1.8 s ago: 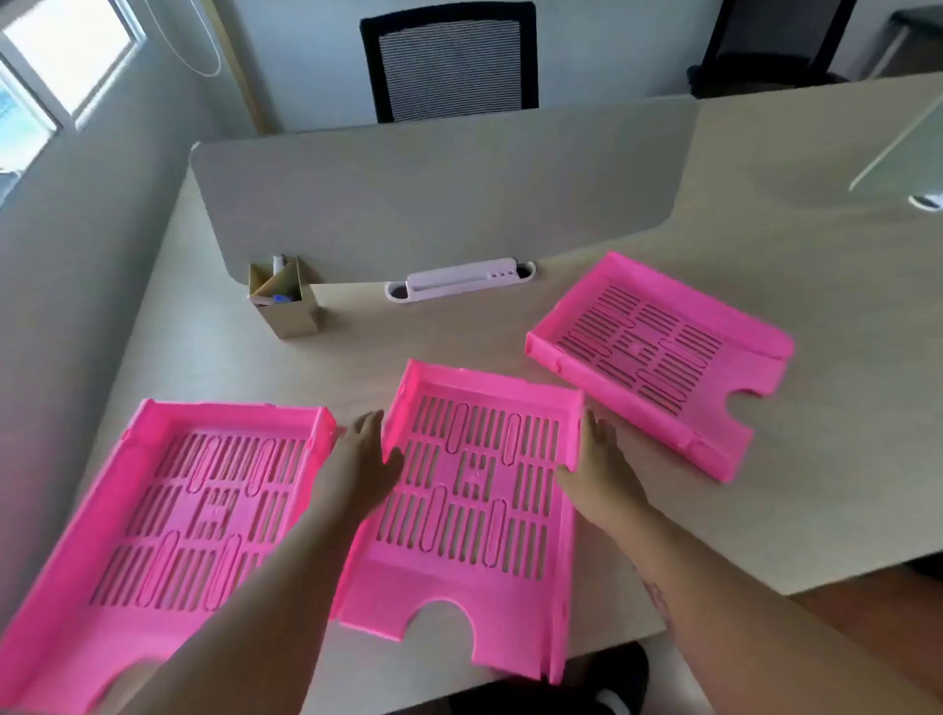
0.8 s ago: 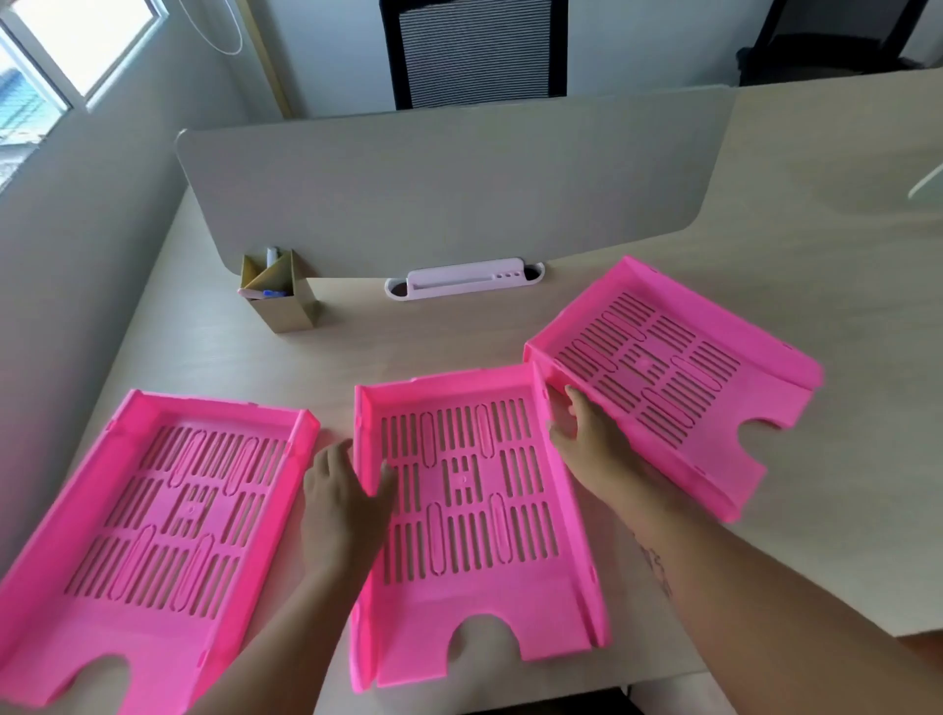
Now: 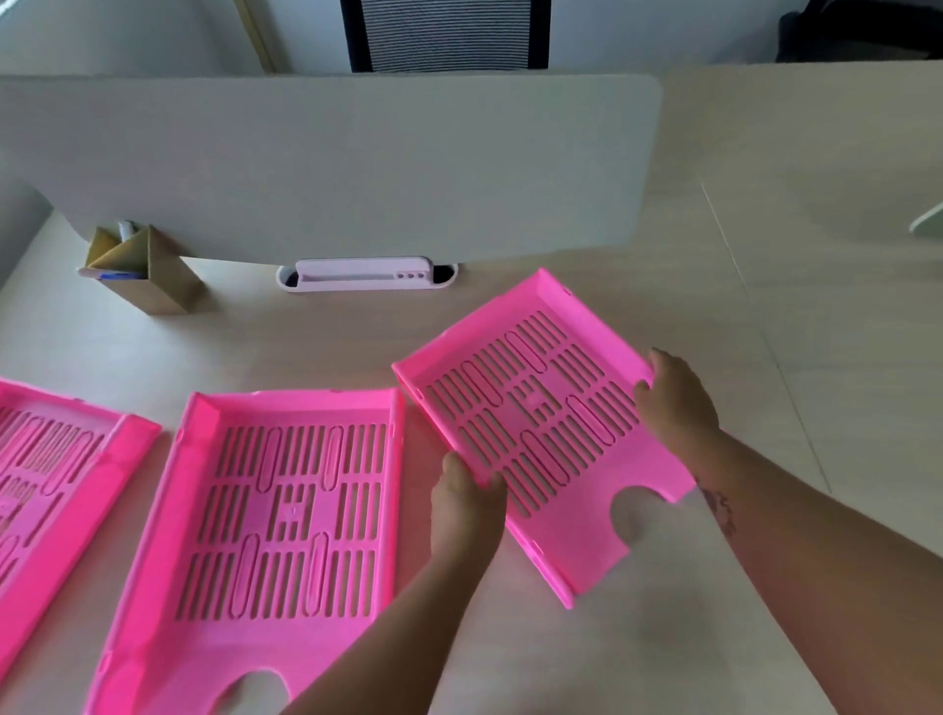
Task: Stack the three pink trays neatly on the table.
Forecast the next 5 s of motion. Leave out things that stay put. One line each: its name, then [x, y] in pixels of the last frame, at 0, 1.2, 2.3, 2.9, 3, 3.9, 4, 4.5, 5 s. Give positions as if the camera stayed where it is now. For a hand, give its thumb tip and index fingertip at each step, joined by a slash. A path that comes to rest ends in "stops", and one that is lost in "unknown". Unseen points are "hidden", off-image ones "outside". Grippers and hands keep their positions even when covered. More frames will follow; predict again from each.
pink plastic letter tray: [280, 538] [280, 538] [356, 497] [385, 443] stops
pink plastic letter tray: [548, 420] [270, 524] [355, 467] [386, 418] stops
pink plastic letter tray: [29, 509] [29, 509] [29, 509] [29, 509] [29, 509] [47, 515] [66, 511] [80, 472] [241, 367]
left hand: [490, 477]/[479, 467] [103, 520]/[114, 539] [206, 447]/[227, 489] [259, 394]/[266, 426] [238, 392]/[245, 406] outside outside outside outside
right hand: [646, 379]/[653, 359] [377, 536]/[381, 545] [448, 484]/[461, 472] [461, 412]/[499, 380] [445, 383]/[487, 332] [7, 545]/[86, 462] [21, 551]/[107, 479] [65, 499]/[108, 469] [310, 375]/[328, 353]

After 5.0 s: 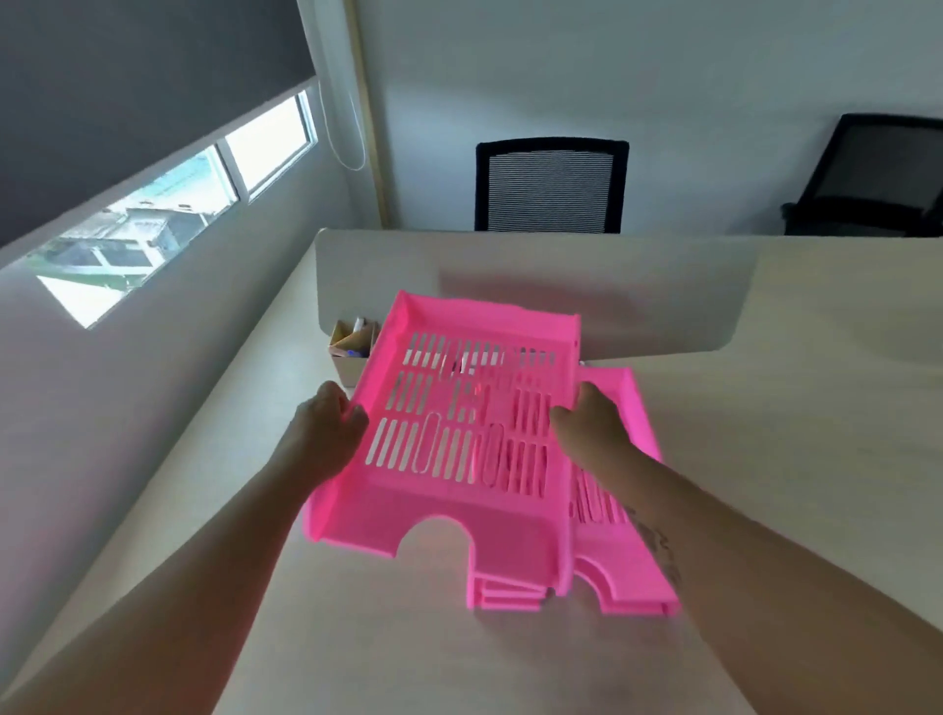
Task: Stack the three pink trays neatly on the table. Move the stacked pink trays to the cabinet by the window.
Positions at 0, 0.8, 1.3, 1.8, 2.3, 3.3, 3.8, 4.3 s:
pink plastic letter tray: [567, 516] [567, 516] [567, 516] [564, 487] [566, 493] outside hidden hidden
pink plastic letter tray: [564, 479] [564, 479] [564, 479] [565, 463] [566, 465] outside hidden hidden
pink plastic letter tray: [457, 420] [567, 445] [567, 440] [567, 442] [570, 439] hidden hidden hidden
left hand: [357, 402]/[349, 414] [477, 438]/[471, 455] [490, 466]/[483, 470] [493, 540]/[493, 528] [483, 508]/[496, 504] unknown
right hand: [564, 411]/[565, 401] [665, 415]/[652, 401] [657, 443]/[650, 423] [668, 541]/[667, 527] [673, 519]/[652, 518] [94, 646]/[103, 619] unknown

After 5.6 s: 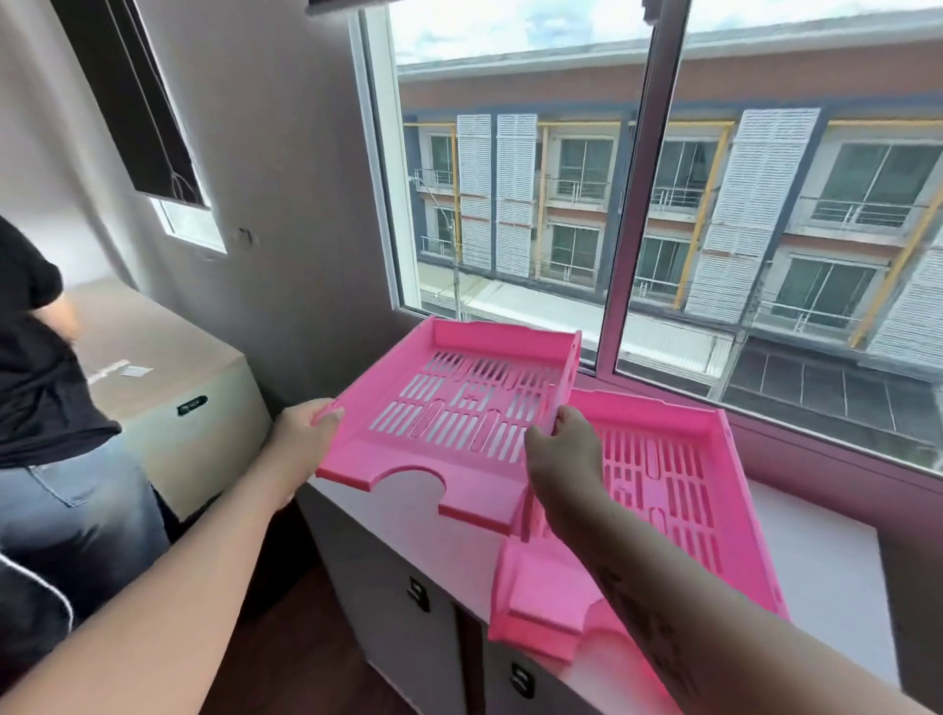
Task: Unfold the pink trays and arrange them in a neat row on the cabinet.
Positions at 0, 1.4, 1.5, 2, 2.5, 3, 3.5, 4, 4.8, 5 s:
pink plastic letter tray: [626, 545] [626, 545] [626, 545] [626, 545] [626, 545] [626, 545] [626, 545] [559, 506] [553, 476] [554, 475]
pink plastic letter tray: [631, 509] [631, 509] [625, 512] [574, 490] [595, 473] [862, 637] [813, 681] [820, 680] [751, 590] [745, 578]
pink plastic letter tray: [460, 413] [402, 426] stops
left hand: [338, 411]/[354, 418] [500, 431]/[496, 419] [531, 459]/[517, 449] [491, 435]/[486, 444] [514, 408]/[501, 414] [726, 511]/[717, 526] [710, 557]/[690, 503] [620, 564]/[611, 514] [609, 529]/[606, 486] [611, 521]/[606, 481]
right hand: [539, 432]/[538, 422] [683, 442]/[684, 449] [730, 491]/[752, 491] [671, 523]/[655, 525] [698, 519]/[677, 525] outside outside [783, 674]/[824, 640] [715, 575]/[737, 546] [715, 565]/[736, 537]

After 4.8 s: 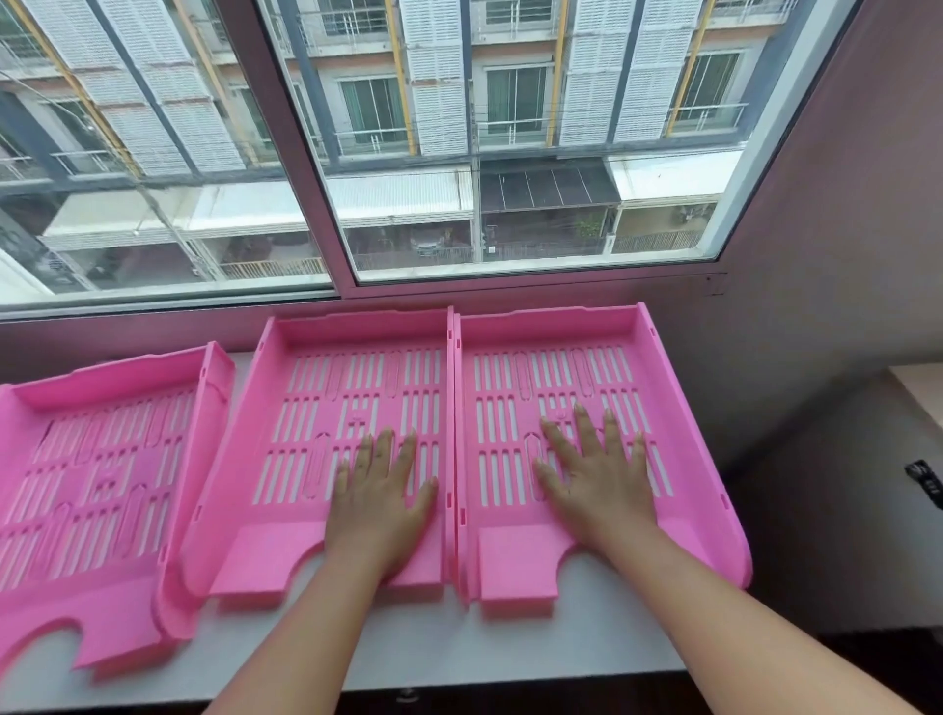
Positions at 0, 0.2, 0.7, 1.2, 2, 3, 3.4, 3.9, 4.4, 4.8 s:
pink plastic letter tray: [96, 501] [96, 501] [96, 501] [96, 501] [96, 501] [96, 501] [109, 496] [129, 453] stops
left hand: [430, 473]/[408, 424] [428, 463]/[406, 417] [458, 464]/[419, 417] [472, 524]/[439, 484] [481, 548]/[436, 488] [156, 597]/[142, 518] [176, 597]/[184, 525] [167, 568]/[201, 485] [214, 564]/[198, 499] [209, 548]/[197, 502]
right hand: [539, 456]/[545, 411] [535, 445]/[541, 402] [538, 454]/[547, 405] [536, 526]/[541, 470] [512, 553]/[533, 488] [230, 547]/[296, 482] [243, 559]/[295, 493] [248, 552]/[285, 487] [240, 583]/[311, 497] [276, 542]/[329, 482]

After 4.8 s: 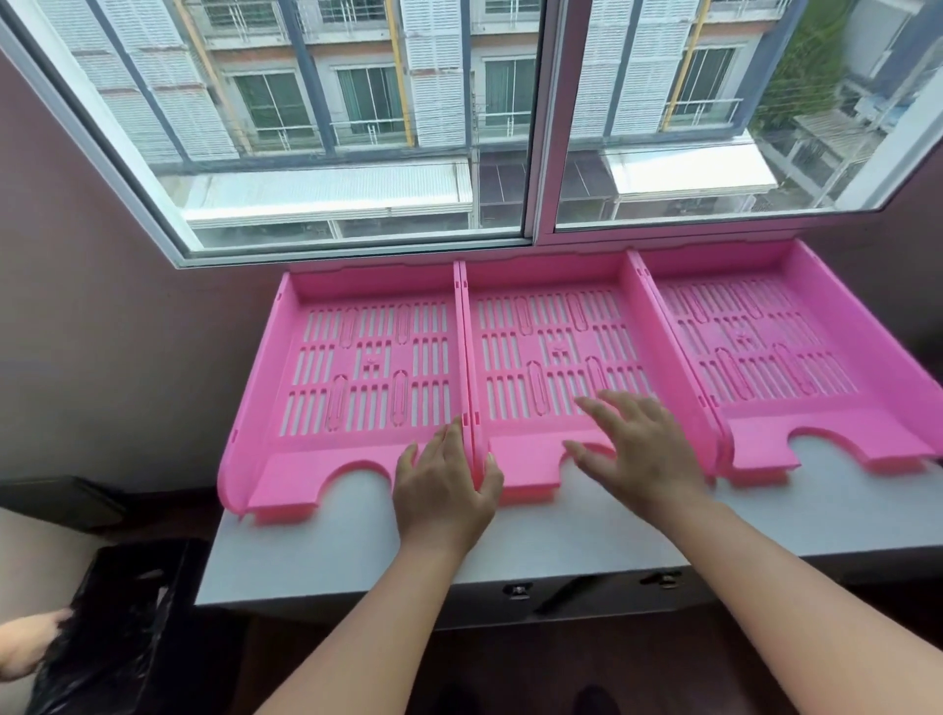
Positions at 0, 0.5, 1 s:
left hand: [488, 456]/[452, 422] [481, 447]/[455, 437] [465, 505]/[373, 470]
right hand: [567, 445]/[580, 401] [693, 428]/[703, 372] [754, 486]/[797, 444]

